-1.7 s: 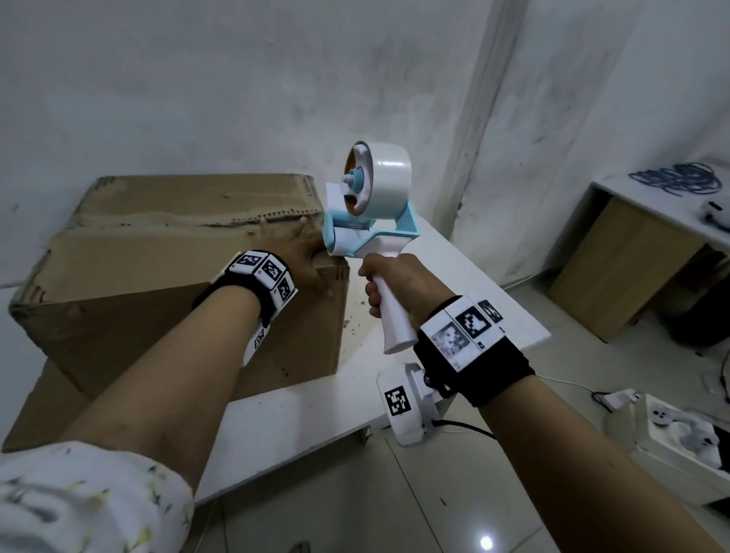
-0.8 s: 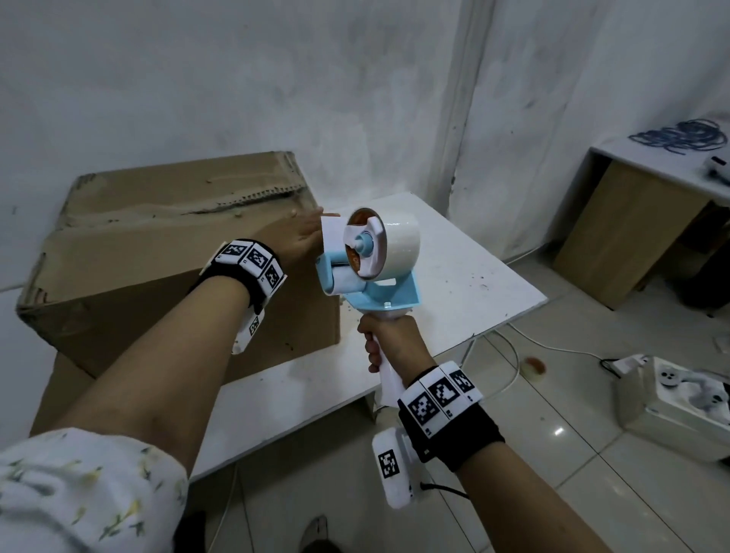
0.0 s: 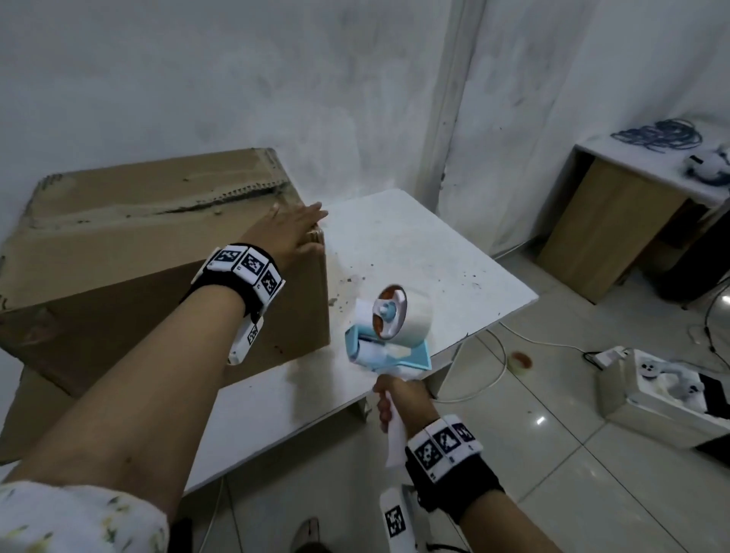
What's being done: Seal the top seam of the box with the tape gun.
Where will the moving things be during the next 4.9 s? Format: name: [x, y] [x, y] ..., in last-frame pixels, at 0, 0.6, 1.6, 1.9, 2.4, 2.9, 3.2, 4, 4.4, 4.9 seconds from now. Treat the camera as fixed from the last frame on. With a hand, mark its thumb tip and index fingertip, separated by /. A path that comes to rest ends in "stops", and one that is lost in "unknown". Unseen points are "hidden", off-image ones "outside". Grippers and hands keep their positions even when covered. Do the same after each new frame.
blue and white tape gun: [391, 345] [384, 235] [321, 144] [316, 142] [298, 121] [289, 126] [290, 135] [291, 145] stops
left hand: [323, 245]/[324, 208] [327, 237]/[318, 234] [320, 193]/[289, 177] [313, 180]/[295, 185] [279, 164]/[258, 149] [267, 147]/[252, 148] [271, 156]/[269, 157] [271, 145]/[267, 155] [272, 152]/[267, 157] [270, 142]/[260, 138]
right hand: [371, 390]/[379, 393] [370, 280]/[374, 282] [314, 175]/[314, 175] [315, 168]/[308, 175] [296, 149]/[290, 145] [286, 152]/[282, 149] [286, 162]/[281, 155] [289, 170]/[284, 167] stops

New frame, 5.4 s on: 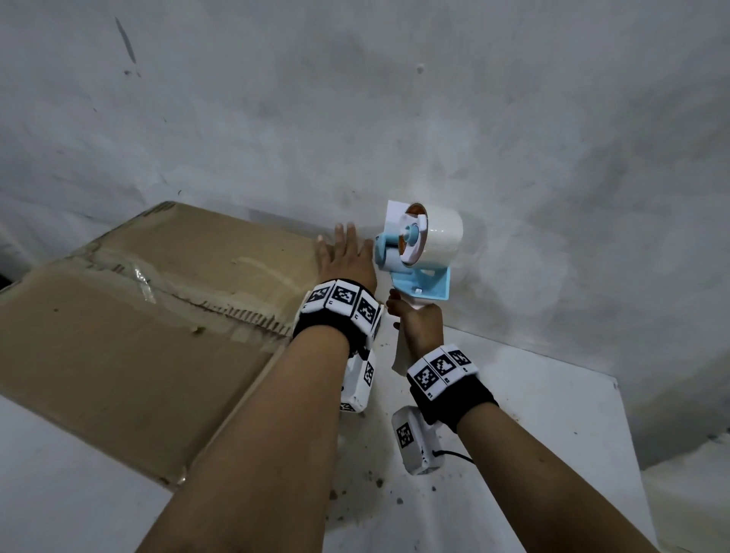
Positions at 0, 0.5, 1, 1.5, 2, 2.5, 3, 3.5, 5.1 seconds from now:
blue and white tape gun: [416, 271] [443, 256] [300, 312] outside outside outside outside [3, 185] [49, 188]
left hand: [359, 274]/[364, 234] [373, 246]/[366, 237] [183, 255]/[260, 275] outside outside outside [67, 174]/[91, 170] [158, 184]/[130, 165] [197, 221]/[216, 222]
right hand: [385, 303]/[388, 294] [407, 298]/[406, 287] [253, 386]/[256, 382] outside outside outside outside [9, 222]/outside [53, 217]/[22, 220]

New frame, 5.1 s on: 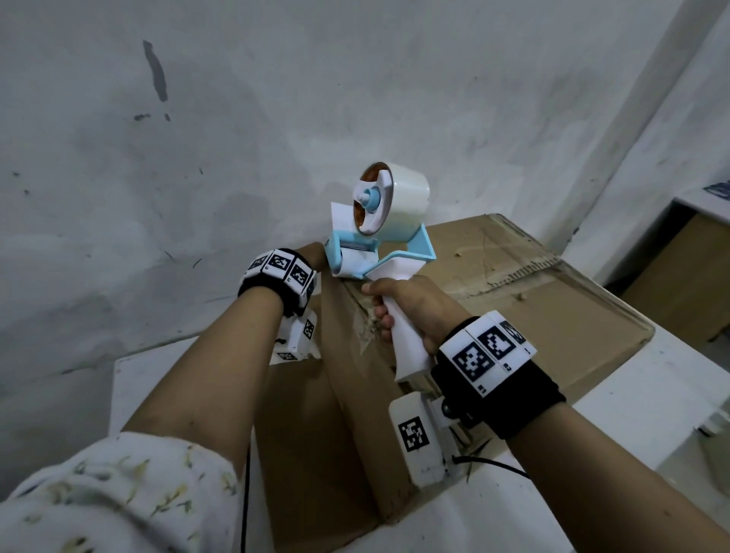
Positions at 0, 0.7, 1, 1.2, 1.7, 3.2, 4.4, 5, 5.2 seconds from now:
blue and white tape gun: [382, 251] [429, 316] [424, 321] [447, 336] [478, 398] outside outside outside outside
left hand: [325, 262]/[322, 259] [356, 252]/[348, 249] [376, 280]/[358, 253] [363, 286]/[355, 260] [378, 324]/[368, 285] [443, 410]/[425, 359] [490, 444]/[458, 385] [518, 429]/[457, 376] [493, 443]/[469, 376]
right hand: [363, 290]/[377, 298] [413, 365]/[429, 378] [410, 374]/[429, 387] [438, 396]/[456, 413] [468, 462]/[489, 480] outside outside outside outside

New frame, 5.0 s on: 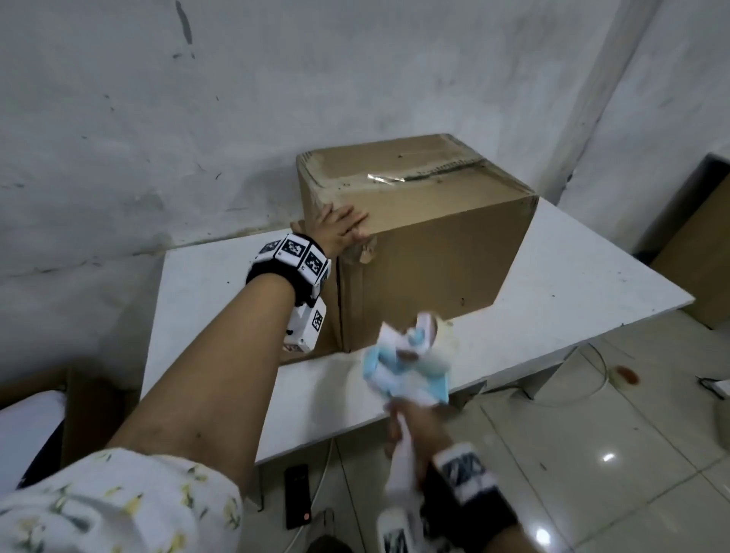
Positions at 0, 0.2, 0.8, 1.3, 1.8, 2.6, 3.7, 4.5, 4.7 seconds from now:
blue and white tape gun: [411, 367] [417, 324] [403, 169] [382, 183] [380, 186] [384, 110] [348, 136] [350, 141] [351, 145]
left hand: [376, 220]/[363, 213] [371, 241]/[368, 210] [368, 249]/[360, 214] [366, 233]/[361, 221] [360, 236]/[338, 204] [341, 179]/[321, 176] [303, 149]/[306, 148] [296, 155]/[293, 143] [290, 161]/[294, 156]
right hand: [382, 402]/[391, 411] [398, 360]/[403, 367] [374, 202]/[383, 205] [379, 217]/[382, 215] [380, 217]/[385, 216] [364, 154]/[366, 162] [339, 166]/[344, 158] [339, 169]/[351, 169] [335, 170]/[352, 175]

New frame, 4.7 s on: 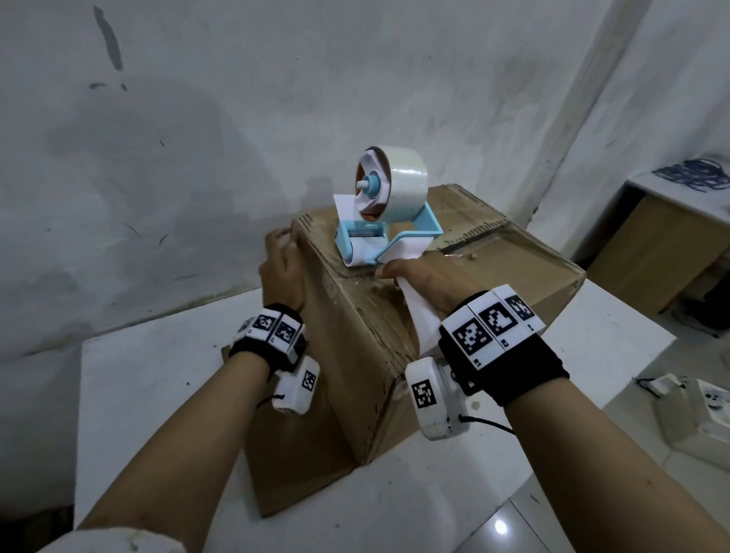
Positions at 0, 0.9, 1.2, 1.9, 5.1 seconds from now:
blue and white tape gun: [389, 231] [411, 224] [419, 224] [434, 157] [198, 295]
left hand: [288, 239]/[288, 229] [341, 258]/[338, 240] [363, 260]/[356, 238] [378, 275]/[351, 248] [204, 385]/[186, 360]
right hand: [374, 269]/[386, 266] [403, 269]/[416, 267] [417, 269]/[425, 263] [425, 204]/[432, 207] [211, 413]/[219, 373]

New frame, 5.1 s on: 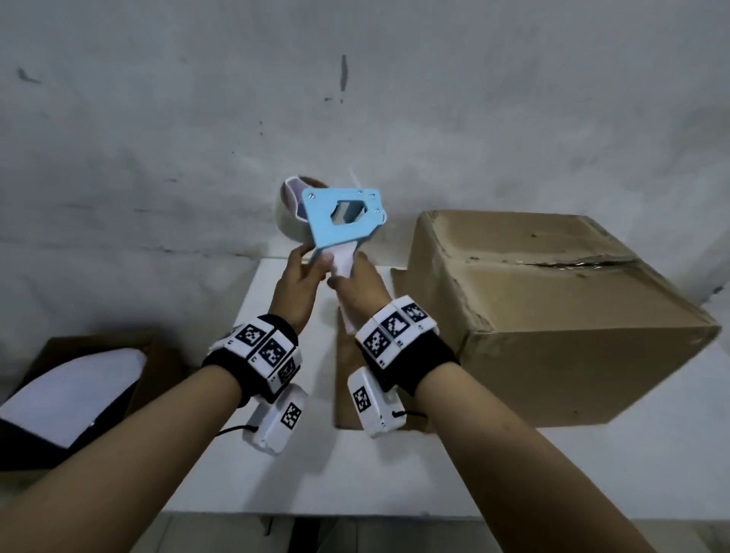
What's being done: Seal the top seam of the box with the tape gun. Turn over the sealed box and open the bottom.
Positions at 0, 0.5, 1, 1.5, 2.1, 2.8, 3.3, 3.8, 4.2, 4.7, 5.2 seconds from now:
blue and white tape gun: [335, 222] [278, 348] [275, 353] stops
large brown cardboard box: [536, 314] [536, 314] [536, 314] [541, 314] [521, 311] [530, 282] [529, 266] [529, 291] [514, 284] [513, 280] [536, 286]
left hand: [320, 259]/[316, 249] [249, 371]/[251, 368] [348, 330]/[351, 324] [492, 337]/[476, 300] [465, 361]/[426, 343] [495, 265]/[456, 223] [496, 301]/[458, 256] [507, 277]/[477, 248] [523, 294]/[507, 250] [522, 281]/[508, 249] [474, 295]/[462, 298]
right hand: [316, 287]/[329, 274] [278, 385]/[287, 371] [365, 333]/[351, 320] [520, 336]/[526, 307] [609, 362]/[672, 328] [626, 287]/[655, 248] [634, 307]/[661, 275] [660, 297]/[665, 274] [611, 310]/[637, 265] [628, 326]/[646, 266] [726, 320]/[713, 298]

